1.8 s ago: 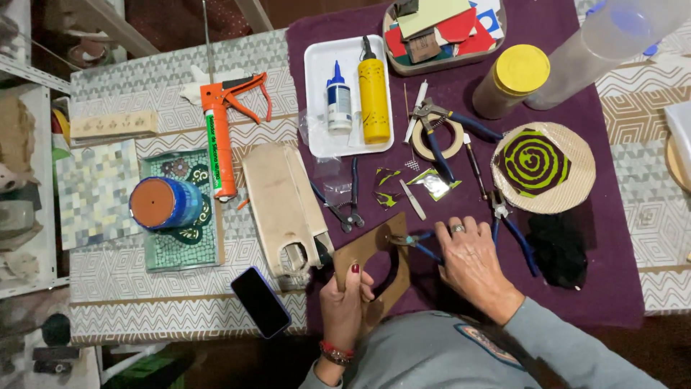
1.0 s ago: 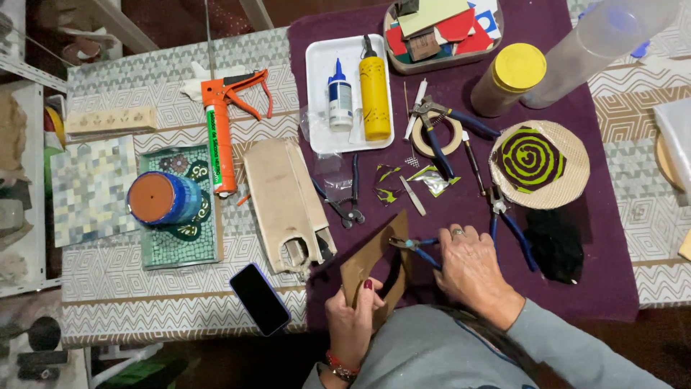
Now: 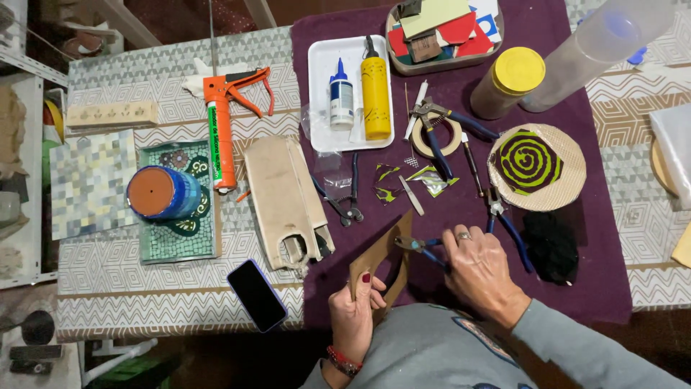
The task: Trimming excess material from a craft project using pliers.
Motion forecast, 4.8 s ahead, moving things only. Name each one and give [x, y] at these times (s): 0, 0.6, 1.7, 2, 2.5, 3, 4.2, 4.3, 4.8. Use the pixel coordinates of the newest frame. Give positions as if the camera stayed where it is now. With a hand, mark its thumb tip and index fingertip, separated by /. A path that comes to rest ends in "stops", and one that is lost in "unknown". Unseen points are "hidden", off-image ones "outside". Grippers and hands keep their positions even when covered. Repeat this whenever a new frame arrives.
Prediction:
right hand: [454, 262]/[451, 237] [452, 274]/[456, 241] [450, 278]/[459, 275] [452, 276]/[460, 260] [455, 271]/[463, 249] [446, 270]/[454, 247] [451, 271]/[459, 256] [455, 270]/[461, 251] [458, 268]/[459, 248]

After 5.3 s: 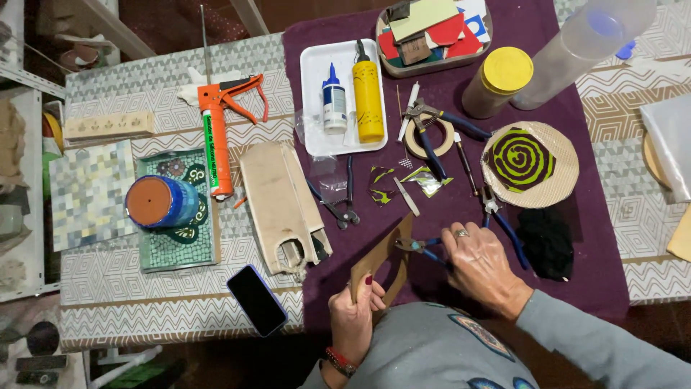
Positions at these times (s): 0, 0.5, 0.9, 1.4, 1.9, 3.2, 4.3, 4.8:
small blue-handled cutting pliers: [419, 246] [419, 247] [421, 248] [422, 250] [428, 256] [423, 254] [424, 260] [414, 247]
left hand: [371, 282]/[382, 291] [371, 280]/[383, 295] [372, 280]/[382, 295] [373, 281]/[382, 296] [378, 284]/[385, 299] [369, 282]/[379, 299] [357, 277]/[371, 295] [359, 278]/[372, 293]
right hand: [458, 261]/[450, 231] [458, 270]/[455, 240] [456, 267]/[457, 247] [454, 274]/[455, 255] [459, 282]/[466, 288] [453, 278]/[455, 281] [448, 282]/[452, 277] [450, 267]/[445, 235]

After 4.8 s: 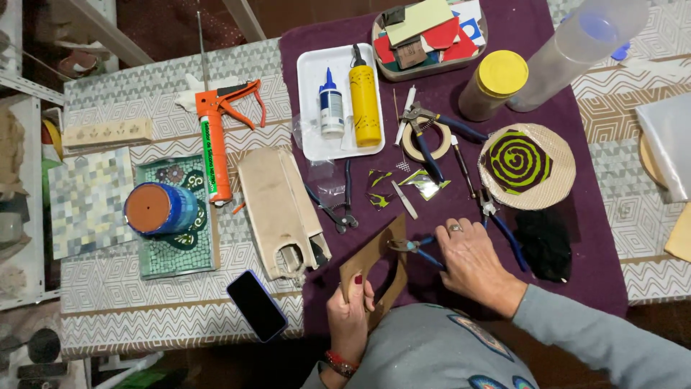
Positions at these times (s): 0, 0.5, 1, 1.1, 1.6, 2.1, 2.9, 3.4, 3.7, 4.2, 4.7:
small blue-handled cutting pliers: [413, 247] [413, 248] [414, 249] [412, 247] [419, 249] [424, 257] [420, 251] [417, 249] [416, 277] [418, 247] [413, 246]
right hand: [449, 267]/[444, 235] [442, 271]/[446, 248] [451, 252]/[447, 242] [444, 247]/[444, 235] [456, 272]/[454, 253] [444, 281]/[446, 271] [453, 259]/[451, 243] [449, 256]/[447, 242] [447, 305]/[441, 298] [447, 273]/[450, 243] [445, 260]/[444, 241]

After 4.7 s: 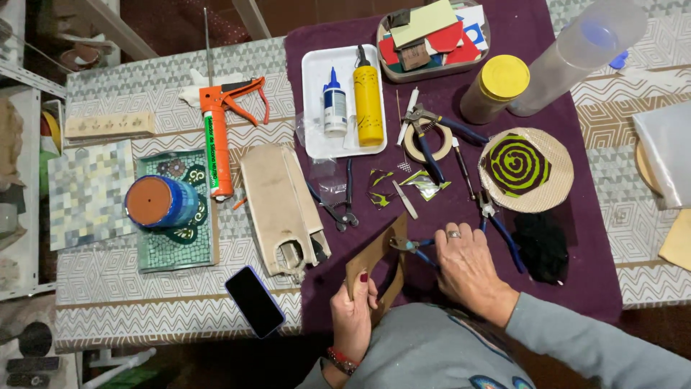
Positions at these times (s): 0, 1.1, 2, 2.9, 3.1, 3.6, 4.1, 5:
right hand: [446, 261]/[445, 242] [437, 277]/[440, 283] [445, 257]/[444, 241] [447, 269]/[451, 259] [449, 253]/[447, 238] [453, 234]/[450, 234] [453, 259]/[447, 237] [453, 243]/[450, 237]

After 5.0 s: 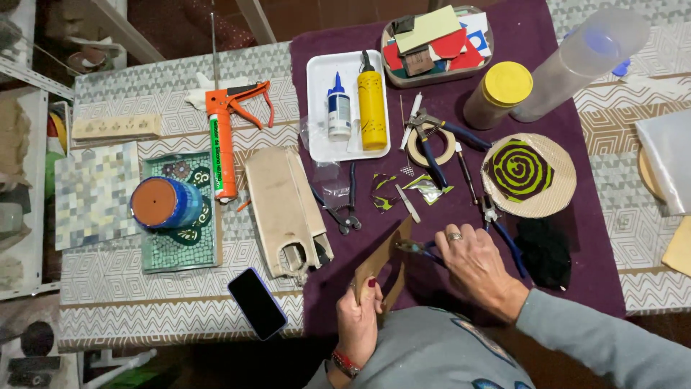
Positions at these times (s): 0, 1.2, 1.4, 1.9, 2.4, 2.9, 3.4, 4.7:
brown board with arched cutout: [383, 270] [376, 269] [396, 274] [396, 289] [392, 292] [393, 294] [394, 290] [389, 262]
small blue-handled cutting pliers: [419, 249] [448, 236] [458, 226] [468, 237] [459, 241] [456, 243] [455, 240] [474, 228]
left hand: [372, 282]/[382, 293] [364, 284]/[375, 295] [392, 324]/[392, 285] [414, 337]/[430, 313] [420, 341]/[434, 315] [418, 340]/[436, 319] [418, 339]/[435, 319] [365, 250]/[372, 262]
right hand: [453, 245]/[450, 239] [455, 261]/[458, 259] [462, 258]/[456, 258] [462, 264]/[453, 265] [442, 273]/[447, 275] [436, 271]/[444, 277] [434, 274]/[436, 278] [457, 251]/[449, 248]

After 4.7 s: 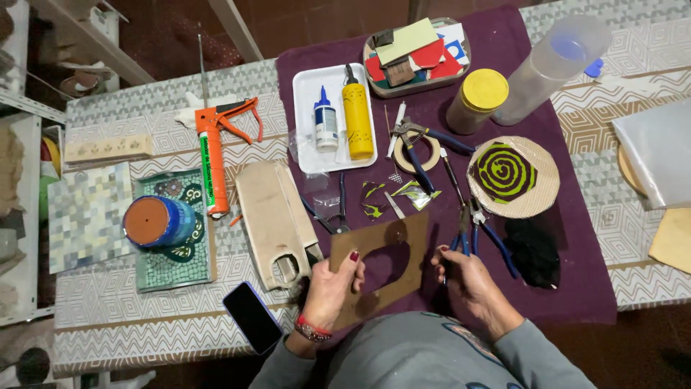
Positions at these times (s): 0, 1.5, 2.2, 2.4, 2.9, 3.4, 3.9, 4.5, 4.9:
brown board with arched cutout: [378, 268] [369, 280] [368, 283] [363, 282] [361, 261] [361, 255] stops
small blue-handled cutting pliers: [462, 230] [434, 255] [424, 256] [433, 259] [423, 274] [407, 275] stops
left hand: [355, 257]/[362, 269] [406, 336]/[401, 297] [358, 291]/[371, 287] [350, 286]/[362, 286] [343, 229]/[356, 251] [342, 227]/[360, 243] [348, 226]/[364, 244] stops
right hand: [446, 254]/[439, 251] [430, 279]/[424, 275] [420, 284]/[417, 280] [437, 282]/[435, 275] [464, 290]/[443, 256] [434, 269]/[421, 254] [431, 266]/[419, 252] [430, 265]/[417, 253] [438, 268]/[427, 259]

